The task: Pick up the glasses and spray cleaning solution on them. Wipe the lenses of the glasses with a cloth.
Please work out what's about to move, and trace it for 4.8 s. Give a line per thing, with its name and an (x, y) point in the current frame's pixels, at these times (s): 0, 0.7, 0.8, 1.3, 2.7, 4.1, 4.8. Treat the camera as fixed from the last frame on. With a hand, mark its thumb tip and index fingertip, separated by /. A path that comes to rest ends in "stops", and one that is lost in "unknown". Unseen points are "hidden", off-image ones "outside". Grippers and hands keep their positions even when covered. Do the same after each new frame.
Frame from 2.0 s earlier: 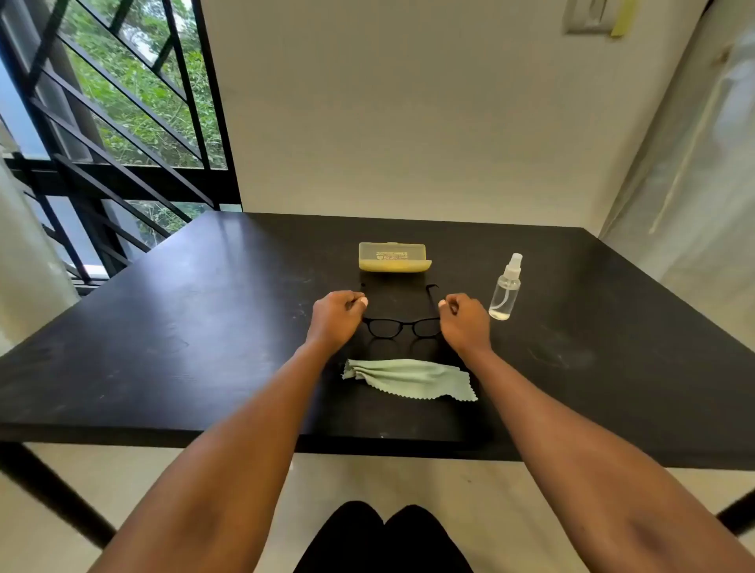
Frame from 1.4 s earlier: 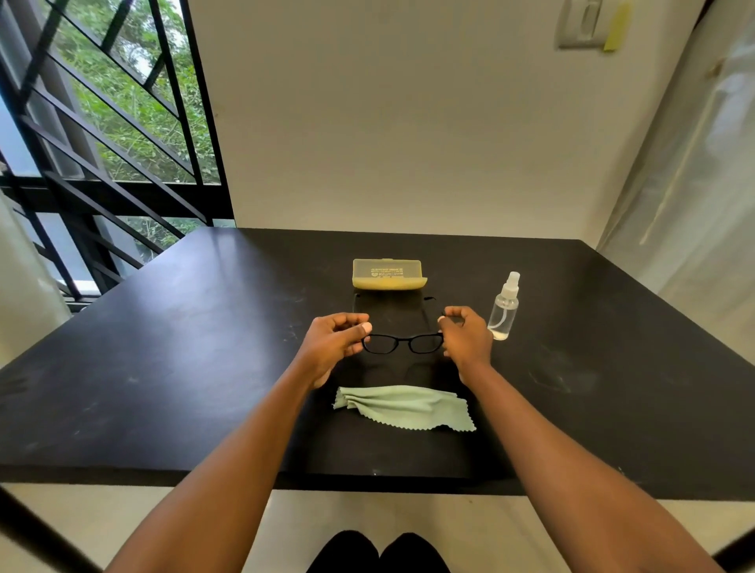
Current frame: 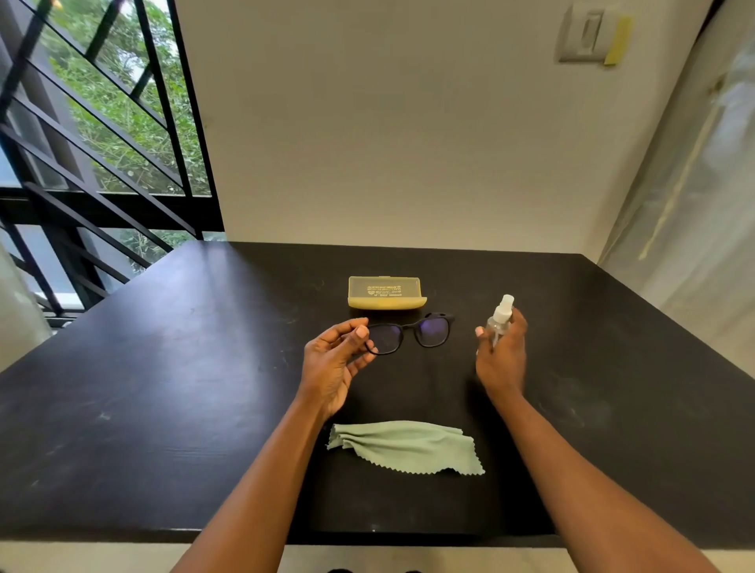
black-framed glasses: (408, 332) (412, 299) (411, 302) (417, 294) (403, 287) (403, 292) (409, 285)
small clear spray bottle: (498, 327) (444, 338) (428, 337) (405, 330) (491, 320) (497, 342) (497, 342)
light green cleaning cloth: (408, 447) (408, 447) (408, 447) (408, 447) (408, 447) (407, 447) (443, 362)
left hand: (363, 331)/(368, 321) (366, 295)/(368, 290) (368, 295)/(368, 293) (368, 290)/(368, 290) (356, 284)/(356, 284) (357, 292)/(356, 292) (363, 283)/(361, 283)
right hand: (482, 328)/(511, 308) (424, 340)/(444, 289) (412, 341)/(426, 291) (393, 332)/(398, 283) (474, 325)/(499, 282) (431, 438)/(441, 427) (433, 315)/(435, 320)

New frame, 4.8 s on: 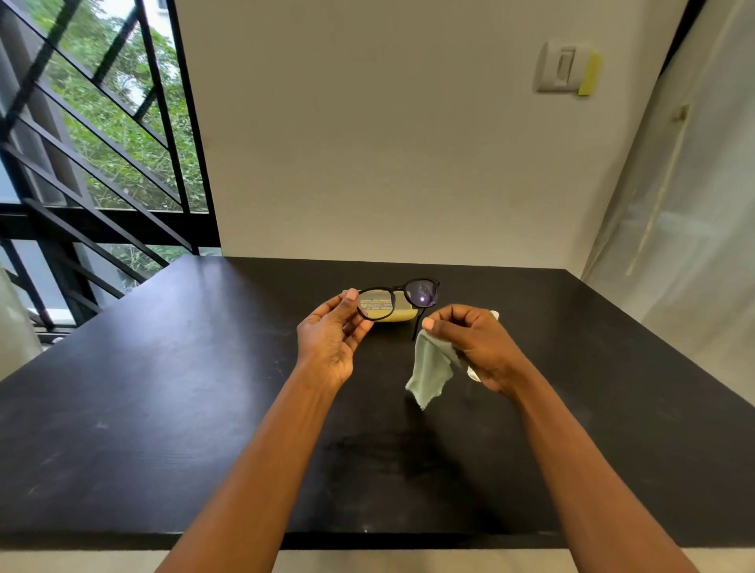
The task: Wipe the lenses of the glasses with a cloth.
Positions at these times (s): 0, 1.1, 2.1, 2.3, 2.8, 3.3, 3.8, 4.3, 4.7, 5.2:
black-framed glasses: (399, 295) (404, 307) (394, 325) (398, 326) (389, 338) (394, 339) (396, 340) (396, 336) (394, 338) (396, 343)
light green cleaning cloth: (431, 367) (389, 340) (380, 361) (378, 335) (373, 357) (369, 355) (366, 348) (373, 339) (392, 382) (412, 370)
left hand: (356, 294)/(354, 294) (359, 307)/(365, 304) (353, 327)/(357, 320) (355, 329)/(360, 322) (347, 348)/(353, 337) (347, 347)/(355, 338) (349, 347)/(357, 337) (346, 344)/(355, 334) stops
right hand: (421, 323)/(423, 328) (390, 322)/(389, 301) (390, 356)/(391, 328) (376, 355)/(377, 325) (378, 362)/(380, 337) (371, 368)/(369, 350) (367, 369)/(363, 347) (371, 362)/(367, 339) (410, 361)/(408, 342) (425, 350)/(428, 331)

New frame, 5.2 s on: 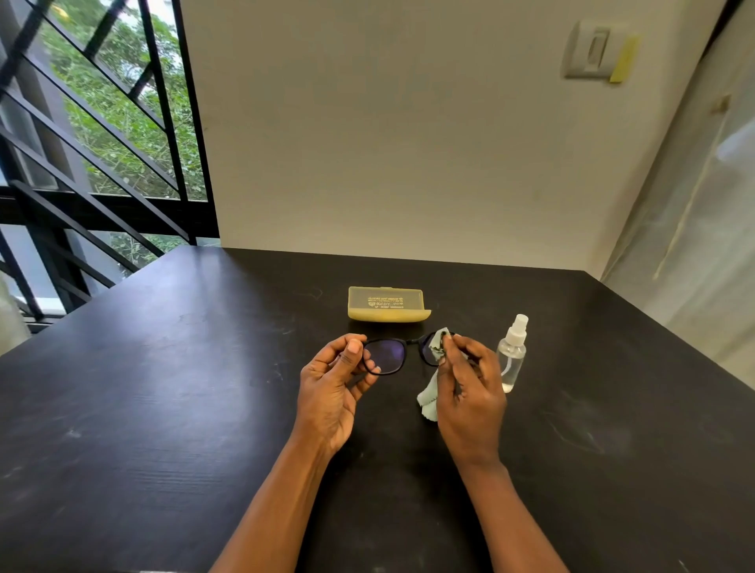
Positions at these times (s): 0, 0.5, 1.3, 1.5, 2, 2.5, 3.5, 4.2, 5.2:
black-framed glasses: (413, 348) (410, 344) (409, 342) (404, 341) (403, 340) (398, 339) (398, 337) (404, 341) (389, 330)
light green cleaning cloth: (432, 380) (438, 377) (444, 332) (424, 341) (443, 330) (433, 349) (426, 346) (429, 332) (443, 399)
left hand: (356, 344)/(365, 337) (356, 342)/(366, 335) (354, 342)/(364, 335) (351, 341)/(361, 334) (349, 341)/(359, 334) (344, 340)/(355, 333) (342, 338)/(353, 332) (348, 342)/(359, 335) (333, 335)/(341, 326)
right hand: (447, 357)/(450, 335) (456, 356)/(458, 335) (447, 352)/(440, 329) (429, 362)/(423, 340) (446, 352)/(439, 323) (446, 375)/(436, 350) (435, 368)/(428, 343) (444, 356)/(431, 324) (453, 372)/(437, 350)

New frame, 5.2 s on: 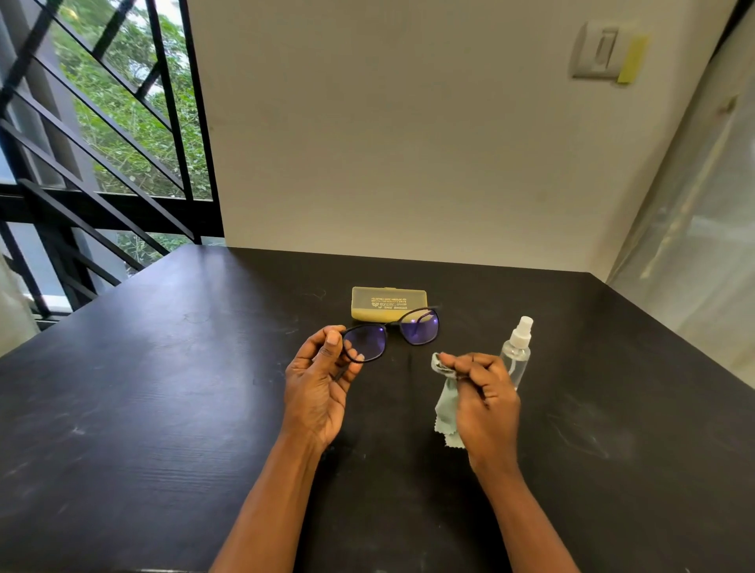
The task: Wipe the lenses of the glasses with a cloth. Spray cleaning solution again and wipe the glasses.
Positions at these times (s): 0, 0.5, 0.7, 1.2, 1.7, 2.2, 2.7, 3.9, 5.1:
black-framed glasses: (393, 332) (394, 336) (395, 339) (400, 371) (389, 370) (423, 358) (422, 339) (404, 342) (411, 332)
small clear spray bottle: (516, 354) (516, 354) (516, 354) (516, 354) (516, 354) (516, 354) (516, 354) (455, 345) (410, 368)
light green cleaning cloth: (447, 402) (395, 448) (417, 440) stops
left hand: (337, 336)/(344, 327) (338, 338)/(346, 330) (337, 342)/(345, 335) (343, 359)/(352, 347) (337, 355)/(345, 334) (398, 364)/(393, 337) (389, 367)/(387, 340) (359, 334)/(347, 317) (370, 334)/(359, 311)
right hand: (457, 375)/(441, 352) (406, 404)/(382, 411) (463, 341)/(444, 351) (450, 310)/(440, 316) (460, 293)/(453, 293) (434, 282)/(431, 278) (391, 312)/(388, 307) (426, 351)/(457, 299) (401, 374)/(404, 322)

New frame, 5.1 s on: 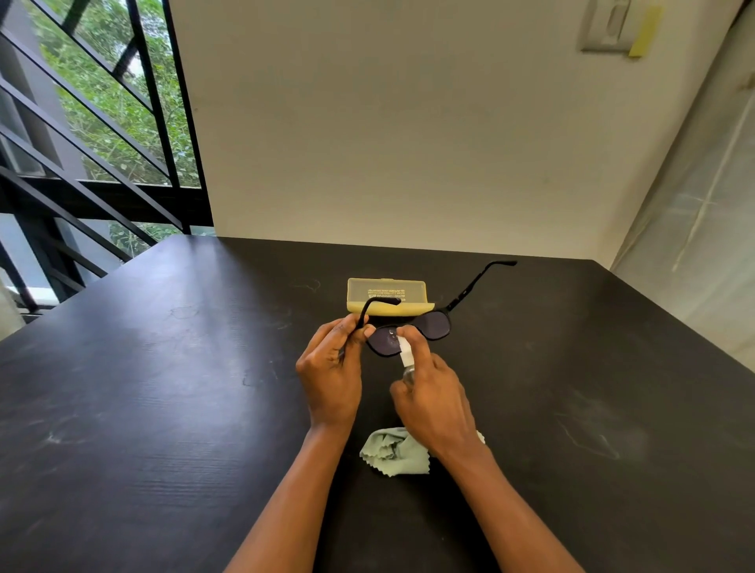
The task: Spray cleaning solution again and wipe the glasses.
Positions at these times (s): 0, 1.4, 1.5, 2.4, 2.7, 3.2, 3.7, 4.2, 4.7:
black-framed glasses: (409, 328) (407, 337) (404, 338) (404, 341) (398, 341) (400, 337) (412, 334) (420, 342) (422, 341)
small clear spray bottle: (408, 367) (516, 347) stops
light green cleaning cloth: (403, 451) (403, 451) (403, 451) (421, 407) (400, 373) (396, 373) (392, 358) (383, 363) (394, 360)
right hand: (399, 373)/(401, 317) (495, 336)/(541, 297) (494, 340)/(522, 315) (434, 342)/(446, 348) (397, 327)/(397, 320) (405, 340)/(408, 326) (391, 374)/(405, 331) (399, 376)/(388, 340) (406, 374)/(401, 352)

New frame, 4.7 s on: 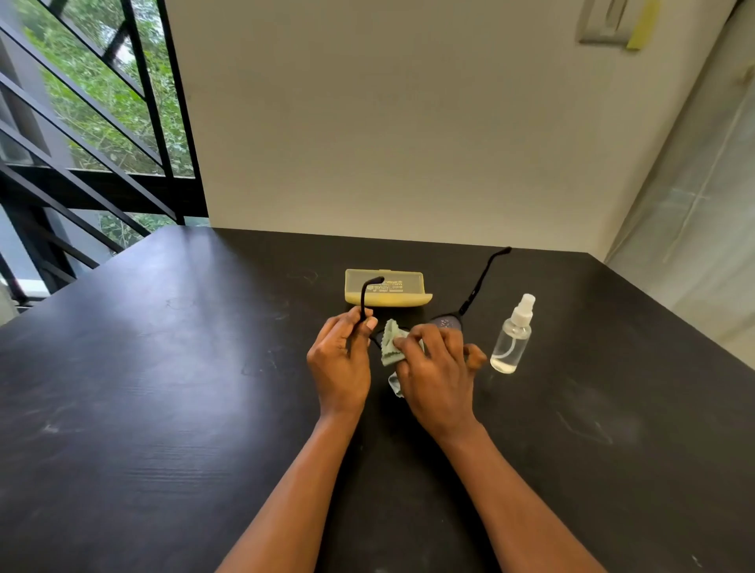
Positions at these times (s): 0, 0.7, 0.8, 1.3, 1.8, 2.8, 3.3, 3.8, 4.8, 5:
light green cleaning cloth: (394, 347) (407, 346) (408, 337) (401, 351) (396, 341) (394, 348) (398, 336) (386, 350) (463, 354) (462, 356)
right hand: (404, 362)/(400, 341) (411, 354)/(415, 345) (409, 354)/(415, 342) (408, 354)/(411, 350) (395, 346)/(383, 332) (403, 360)/(402, 344) (388, 353)/(384, 328) (395, 352)/(386, 339) (473, 311)/(472, 321) (476, 312)/(479, 321)

